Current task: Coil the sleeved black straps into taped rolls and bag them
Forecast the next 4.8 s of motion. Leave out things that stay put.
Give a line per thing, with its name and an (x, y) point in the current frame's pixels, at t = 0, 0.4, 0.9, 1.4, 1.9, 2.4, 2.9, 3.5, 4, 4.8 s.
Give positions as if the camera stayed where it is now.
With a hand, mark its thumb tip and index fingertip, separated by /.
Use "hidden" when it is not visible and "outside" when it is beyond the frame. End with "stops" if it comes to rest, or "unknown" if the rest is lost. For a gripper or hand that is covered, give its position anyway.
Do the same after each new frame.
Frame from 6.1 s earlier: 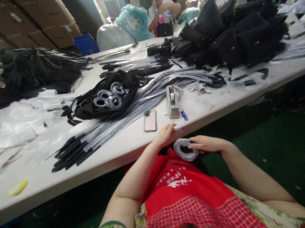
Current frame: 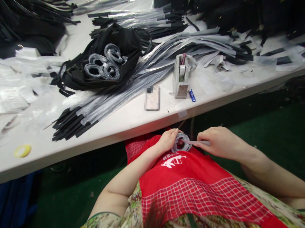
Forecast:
coiled black strap in clear sleeve: (182, 143) (185, 145) (187, 146) (187, 146) (188, 147) (186, 147) (182, 147) (176, 138) (175, 134) (170, 123)
small white paper strip: (198, 143) (187, 135) (187, 133) (186, 133) (189, 137) (187, 141) (183, 139) (176, 131) (174, 129) (168, 119)
left hand: (179, 129)/(184, 134) (183, 135)/(189, 136) (187, 139)/(188, 141) (185, 139)/(182, 136) (188, 143)/(183, 135) (188, 144)/(187, 140) (181, 139)/(186, 142) (175, 126)/(175, 129) (174, 124)/(173, 126) (170, 115)/(167, 117)
right hand: (191, 144)/(199, 145) (185, 134)/(188, 136) (181, 129)/(181, 133) (186, 135)/(185, 137) (187, 138)/(188, 139) (187, 138)/(189, 140) (187, 140)/(185, 140) (182, 136)/(176, 127) (186, 120)/(178, 115) (181, 86)/(183, 90)

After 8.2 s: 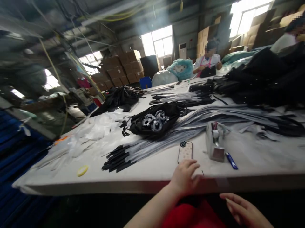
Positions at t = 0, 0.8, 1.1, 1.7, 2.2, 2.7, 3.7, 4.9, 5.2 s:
black strap in clear sleeve: hidden (167, 136) (179, 128) outside outside (259, 225) (246, 206) outside (240, 211)
left hand: (202, 176)/(201, 166) (168, 136)/(169, 137) (175, 133)/(175, 134) outside outside outside (245, 209)/(247, 210) outside (239, 208)/(238, 224)

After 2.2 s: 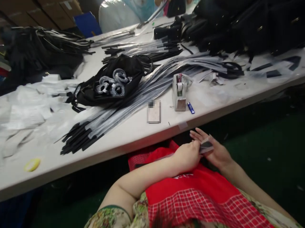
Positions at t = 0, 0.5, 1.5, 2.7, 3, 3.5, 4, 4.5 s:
black strap in clear sleeve: (205, 147) (200, 145) (195, 137) (188, 151) (190, 141) (193, 133) (208, 133) (204, 126)
left hand: (201, 154)/(198, 148) (189, 154)/(182, 162) (194, 139)/(195, 139) (191, 156)/(187, 160) (190, 140)/(189, 149) (195, 123)/(197, 128) (201, 134)/(198, 140) (200, 123)/(195, 122)
right hand: (208, 139)/(197, 137) (211, 138)/(210, 135) (194, 145)/(196, 153) (189, 149)/(193, 156) (191, 145)/(186, 137) (183, 143)/(183, 150) (206, 122)/(206, 127) (203, 133)/(202, 139)

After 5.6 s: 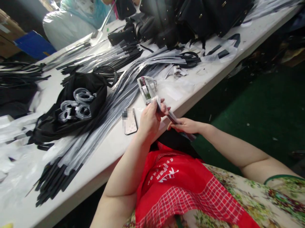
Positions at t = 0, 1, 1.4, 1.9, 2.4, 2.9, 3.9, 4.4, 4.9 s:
black strap in clear sleeve: (168, 114) (162, 124) (166, 127) (160, 133) (168, 146) (160, 131) (168, 151) (166, 149) (165, 147)
left hand: (155, 98)/(165, 102) (152, 116)/(161, 119) (167, 129)/(163, 130) (153, 119)/(163, 132) (165, 133)/(166, 129) (149, 126)/(156, 126) (167, 148)/(169, 154) unknown
right hand: (171, 127)/(169, 130) (164, 138)/(164, 140) (171, 131)/(172, 134) (166, 124)/(164, 135) (166, 145)/(168, 144) (162, 129)/(164, 134) (168, 155)/(169, 153) (179, 81)/(182, 79) (183, 74)/(184, 76)

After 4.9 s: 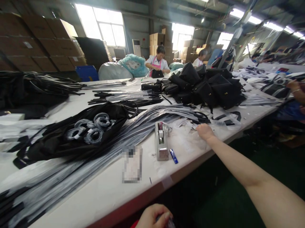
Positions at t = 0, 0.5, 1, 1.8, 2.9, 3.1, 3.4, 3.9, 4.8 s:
black strap in clear sleeve: (170, 223) outside outside outside outside outside outside outside outside
small white paper strip: (195, 126) (181, 144) (179, 151) (179, 151) (190, 133) (180, 172) outside outside outside
left hand: (172, 214)/(172, 221) (175, 217)/(177, 226) (175, 221)/outside (175, 217)/(177, 226) (173, 223)/outside (165, 209)/(174, 227) (166, 210)/outside (165, 219)/outside outside
right hand: (196, 129)/(197, 131) (187, 147)/(186, 149) (182, 153)/(182, 153) (184, 153)/(183, 153) (194, 137)/(190, 137) (183, 174)/(185, 176) outside outside (168, 224)/outside

